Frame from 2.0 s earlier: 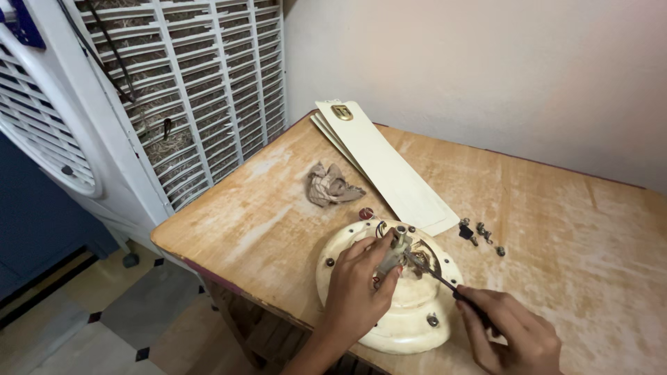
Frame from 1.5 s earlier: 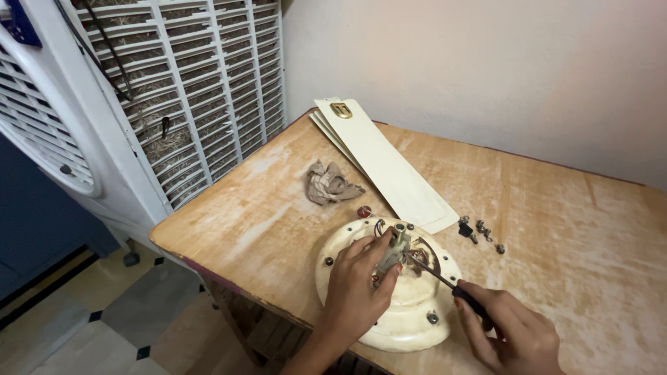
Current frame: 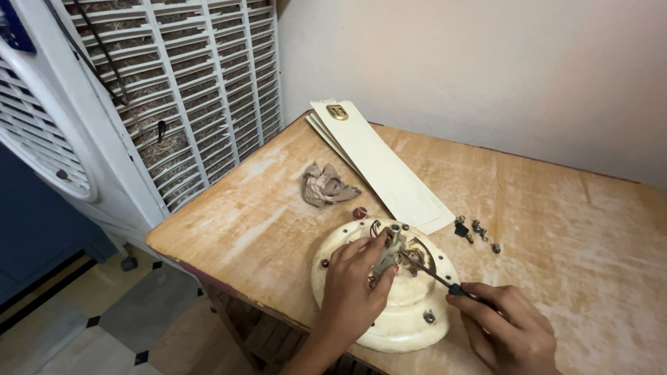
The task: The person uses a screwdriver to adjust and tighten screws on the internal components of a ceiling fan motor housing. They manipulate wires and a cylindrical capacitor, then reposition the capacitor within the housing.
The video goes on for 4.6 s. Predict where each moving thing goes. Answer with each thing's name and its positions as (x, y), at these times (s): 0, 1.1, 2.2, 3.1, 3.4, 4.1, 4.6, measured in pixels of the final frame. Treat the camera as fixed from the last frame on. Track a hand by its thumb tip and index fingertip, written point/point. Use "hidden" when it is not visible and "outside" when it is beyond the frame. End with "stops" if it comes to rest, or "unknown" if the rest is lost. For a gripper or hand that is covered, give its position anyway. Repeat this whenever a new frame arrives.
right hand: (464, 306)/(455, 291) (458, 303)/(462, 284) (462, 307)/(467, 285) (463, 308)/(461, 294) (459, 305)/(466, 281) (462, 306)/(456, 284) (461, 302)/(465, 285)

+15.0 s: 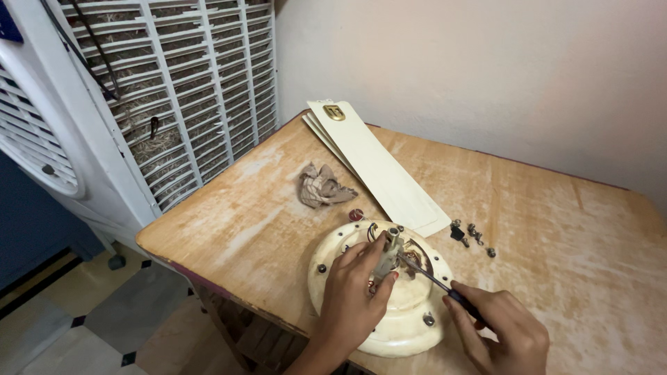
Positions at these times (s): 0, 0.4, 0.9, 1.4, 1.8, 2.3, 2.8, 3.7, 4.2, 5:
black-handled screwdriver: (450, 292) (450, 293) (450, 294) (449, 292) (450, 295) (450, 293) (449, 295) (453, 291) (458, 278) (451, 300)
left hand: (392, 276)/(380, 236) (391, 275)/(379, 235) (392, 275)/(380, 236) (392, 276)/(381, 236) (392, 276)/(380, 236) (392, 277)/(380, 235) (393, 276)/(380, 235) (394, 274)/(381, 232) (384, 275)/(385, 224) (392, 278)/(381, 234)
right hand: (450, 297)/(458, 281) (447, 302)/(457, 281) (449, 301)/(456, 284) (455, 302)/(455, 289) (446, 301)/(454, 283) (448, 301)/(456, 282) (444, 302)/(452, 285) (451, 297)/(459, 278) (466, 295)/(472, 270) (461, 310)/(465, 291)

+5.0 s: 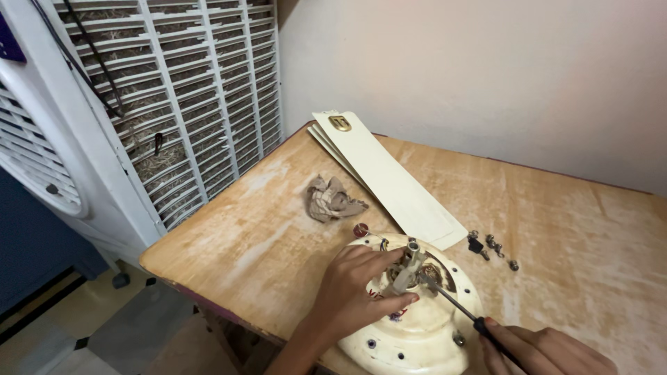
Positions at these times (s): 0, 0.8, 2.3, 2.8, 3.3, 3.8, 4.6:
left hand: (413, 300)/(400, 252) (417, 305)/(399, 251) (410, 305)/(397, 252) (401, 302)/(396, 251) (401, 307)/(397, 254) stops
right hand: (488, 332)/(492, 312) (491, 331)/(490, 313) (486, 331)/(488, 311) (485, 330)/(487, 311) (482, 329)/(488, 312) (483, 338)/(486, 315) (477, 338)/(483, 325)

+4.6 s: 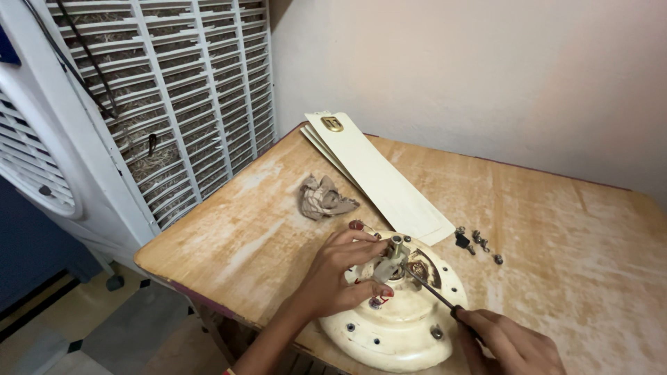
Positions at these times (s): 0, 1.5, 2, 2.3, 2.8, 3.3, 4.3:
left hand: (389, 297)/(387, 244) (389, 281)/(404, 241) (389, 278)/(403, 239) (388, 281)/(402, 240) (388, 274)/(402, 235) stops
right hand: (460, 325)/(465, 312) (464, 320)/(473, 312) (467, 326)/(468, 314) (499, 319)/(471, 304) (476, 338)/(458, 324) (474, 346)/(460, 318) (462, 320)/(468, 314)

